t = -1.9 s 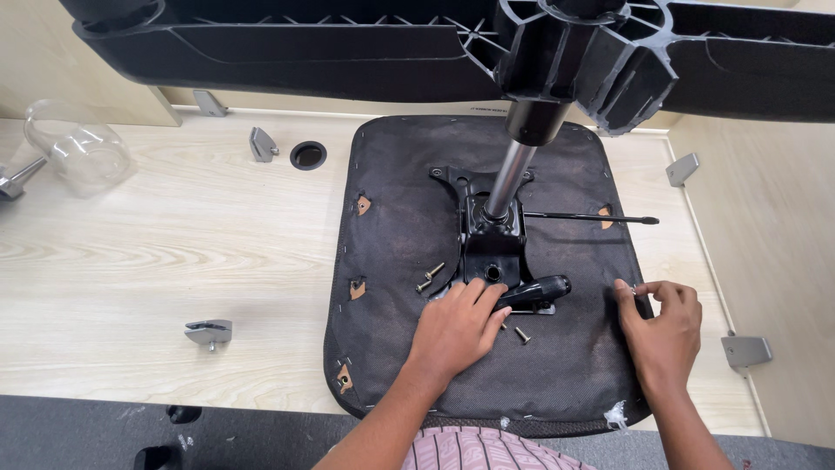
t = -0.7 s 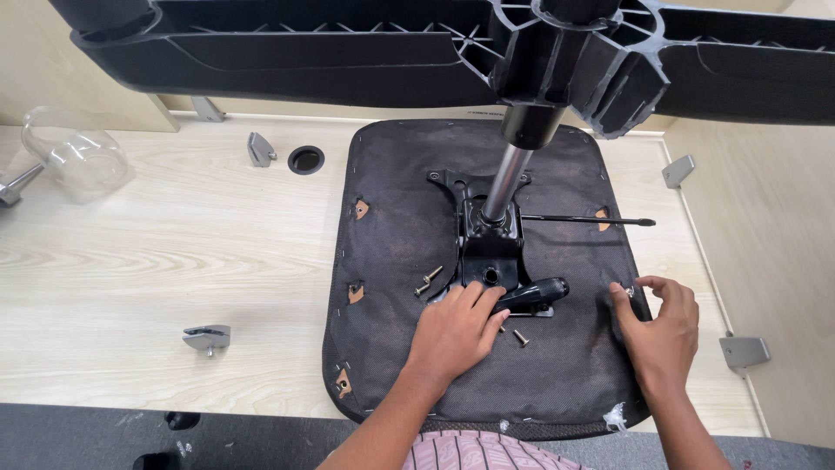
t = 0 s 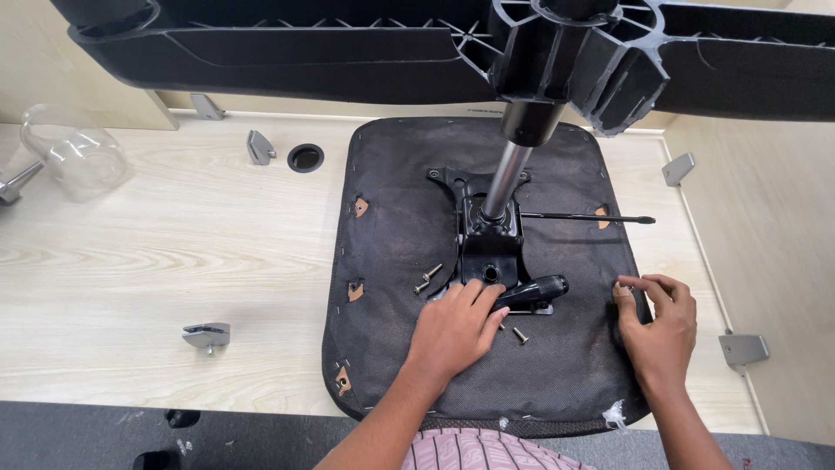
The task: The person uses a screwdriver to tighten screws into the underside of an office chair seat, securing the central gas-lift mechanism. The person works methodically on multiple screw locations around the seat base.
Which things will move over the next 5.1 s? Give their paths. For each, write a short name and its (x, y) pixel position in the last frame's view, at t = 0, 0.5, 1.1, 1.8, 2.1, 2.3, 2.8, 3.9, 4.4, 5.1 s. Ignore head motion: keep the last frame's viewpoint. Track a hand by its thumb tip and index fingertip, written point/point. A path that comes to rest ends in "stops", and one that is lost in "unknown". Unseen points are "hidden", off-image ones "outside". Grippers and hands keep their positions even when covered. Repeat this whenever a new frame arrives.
right hand: (616, 290)/(627, 284) (616, 290)/(625, 284) (620, 291)/(620, 289) (617, 287)/(636, 296) (618, 290)/(625, 293) (616, 289)/(639, 291) (618, 292)/(628, 295) (618, 287)/(636, 302) (621, 286)/(639, 298) (619, 288)/(630, 294)

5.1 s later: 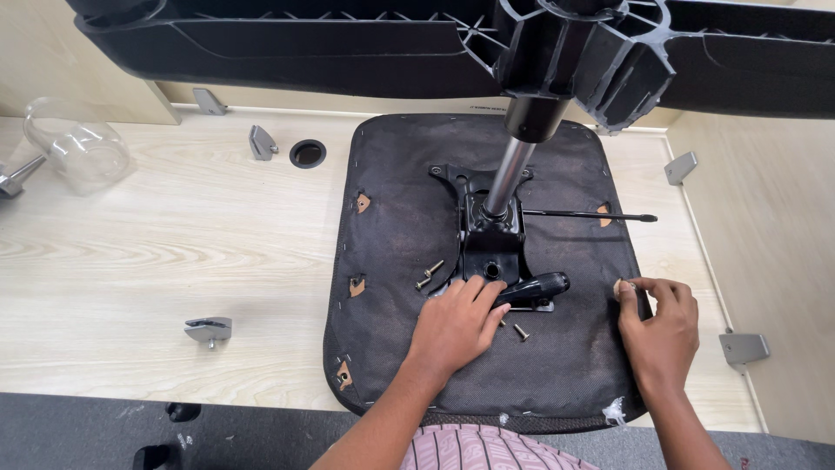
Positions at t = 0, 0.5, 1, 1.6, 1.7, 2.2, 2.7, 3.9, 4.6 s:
black-handled screwdriver: (523, 291) (522, 292) (522, 292) (524, 292) (524, 291) (492, 273) (495, 274) (509, 280) (521, 280)
left hand: (507, 308)/(499, 284) (507, 308)/(500, 284) (506, 308)/(499, 285) (508, 308)/(501, 286) (509, 306)/(502, 284) (491, 285)/(477, 263) (491, 284)/(479, 263) (505, 299)/(492, 271) (505, 302)/(507, 266)
right hand: (621, 286)/(631, 292) (623, 288)/(628, 280) (629, 287)/(624, 281) (632, 286)/(629, 277) (626, 284)/(623, 273) (535, 288)/(532, 277) (493, 311)/(494, 296) (537, 268)/(532, 277) (549, 256)/(544, 261)

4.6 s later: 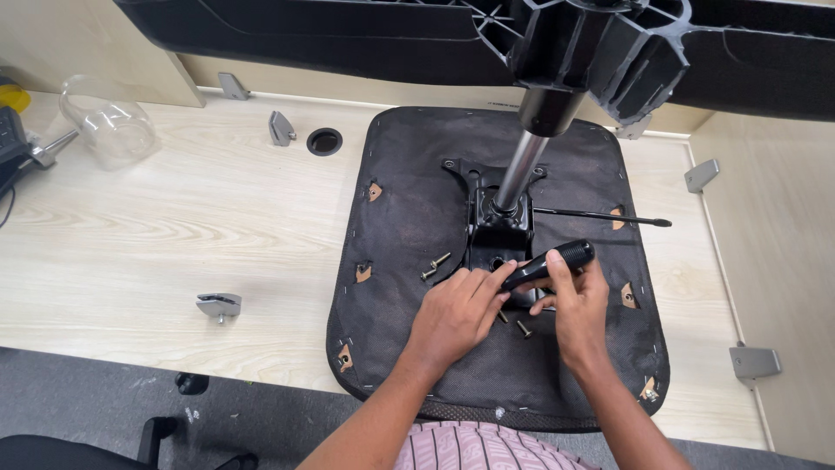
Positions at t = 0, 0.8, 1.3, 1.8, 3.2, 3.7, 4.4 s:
black-handled screwdriver: (524, 274) (692, 293) (728, 322) (730, 333) (729, 338) (728, 336) (723, 335)
left hand: (506, 295)/(510, 259) (606, 375)/(614, 341) (621, 393)/(656, 377) (633, 400)/(649, 390) (626, 391)/(646, 369) (614, 381)/(625, 342) (609, 375)/(621, 339)
right hand: (554, 252)/(549, 258) (743, 246)/(723, 253) (782, 274)/(752, 279) (788, 288)/(759, 296) (776, 303)/(760, 302) (805, 295)/(802, 286) (796, 256)/(777, 289)

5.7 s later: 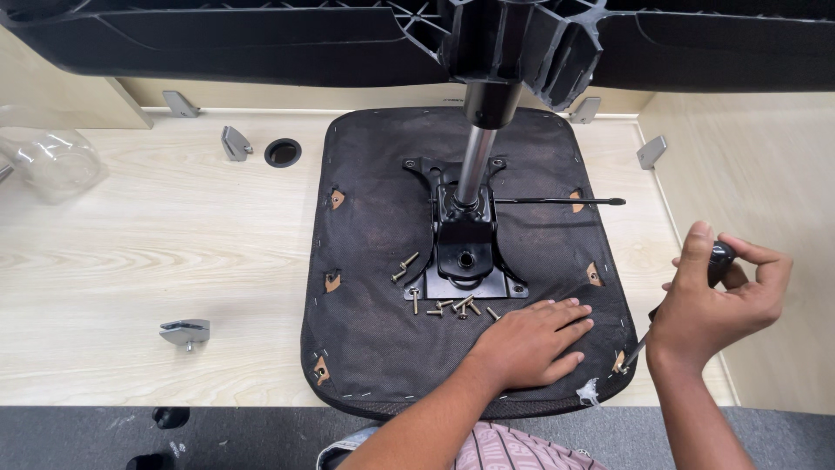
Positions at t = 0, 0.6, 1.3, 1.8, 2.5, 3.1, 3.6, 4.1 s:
right hand: (708, 225)/(723, 245) (741, 238)/(726, 234) (751, 247)/(724, 250) (754, 241)/(731, 240) (726, 234)/(736, 245) (740, 245)/(743, 252) (746, 243)/(745, 252) (756, 249)/(722, 245)

